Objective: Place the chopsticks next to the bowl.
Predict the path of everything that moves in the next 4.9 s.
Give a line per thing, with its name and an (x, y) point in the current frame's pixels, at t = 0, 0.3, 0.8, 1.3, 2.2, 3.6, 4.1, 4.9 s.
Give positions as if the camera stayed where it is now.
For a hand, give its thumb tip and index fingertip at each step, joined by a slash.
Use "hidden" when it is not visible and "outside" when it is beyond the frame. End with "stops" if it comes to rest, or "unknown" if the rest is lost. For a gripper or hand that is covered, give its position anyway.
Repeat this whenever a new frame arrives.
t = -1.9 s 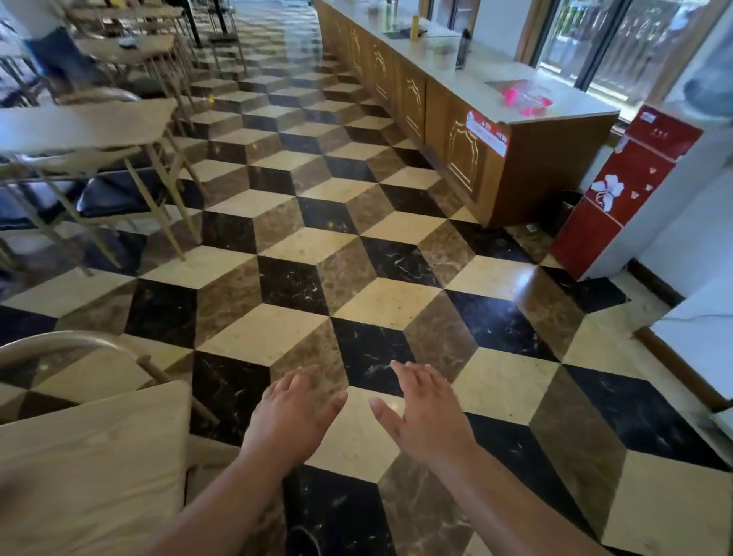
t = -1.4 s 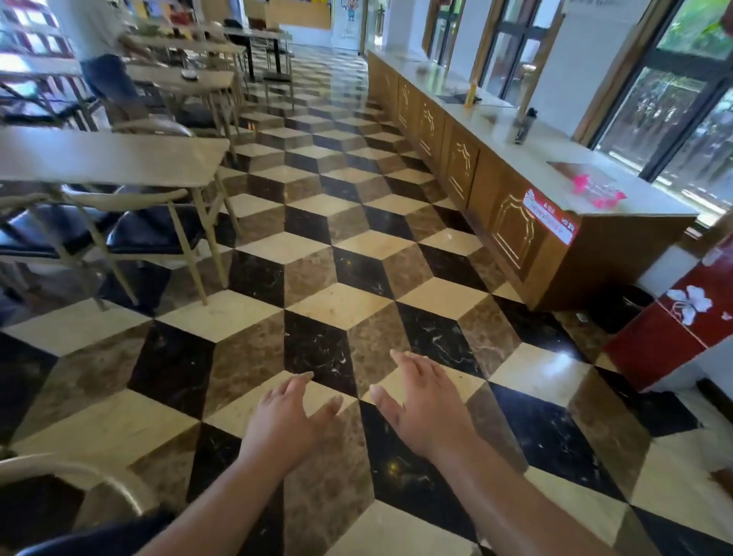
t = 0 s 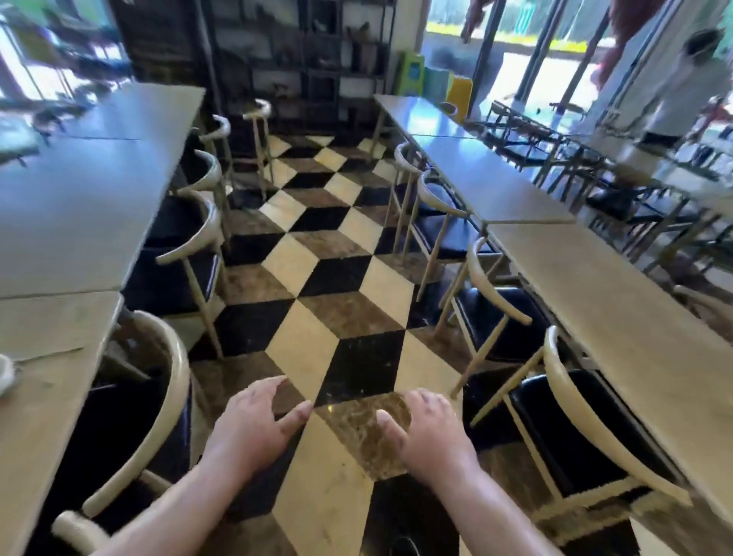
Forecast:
left hand: (309, 401)/(280, 371) (227, 352)/(194, 358) outside outside outside outside outside (21, 385)/(27, 392)
right hand: (379, 408)/(399, 387) (295, 333)/(305, 320) (38, 424)/(42, 406) outside outside outside outside (57, 344)/(65, 343)

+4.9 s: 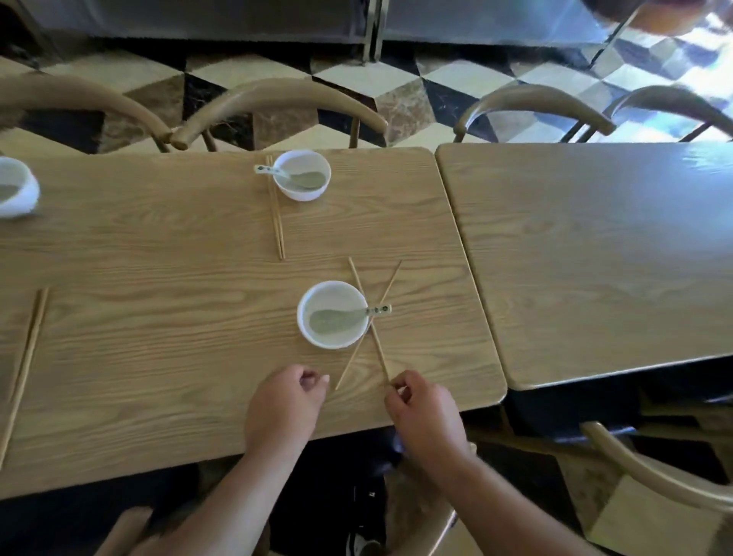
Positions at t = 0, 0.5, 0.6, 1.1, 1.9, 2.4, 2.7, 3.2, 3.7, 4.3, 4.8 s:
wooden chopstick: (369, 326) (372, 321) (374, 322) (375, 318) (374, 318) (379, 316) (379, 313) (378, 317) (379, 317) (374, 318) (372, 319)
wooden chopstick: (370, 321) (369, 313) (379, 311) (404, 309) (439, 339) (403, 317) (391, 310) (383, 316) (382, 316) stops
left hand: (325, 373)/(318, 381) (347, 379)/(344, 374) (346, 379)/(345, 375) (350, 377)/(346, 379) (351, 380)/(348, 385) (367, 376)/(363, 383) (372, 374)/(366, 381) (372, 363)/(370, 369) stops
right hand: (388, 390)/(392, 396) (386, 369)/(389, 369) (389, 365)/(394, 370) (395, 357)/(395, 365) (479, 296)/(464, 294) (392, 347)/(405, 354) (393, 347)/(399, 349) (387, 354)/(389, 358) stops

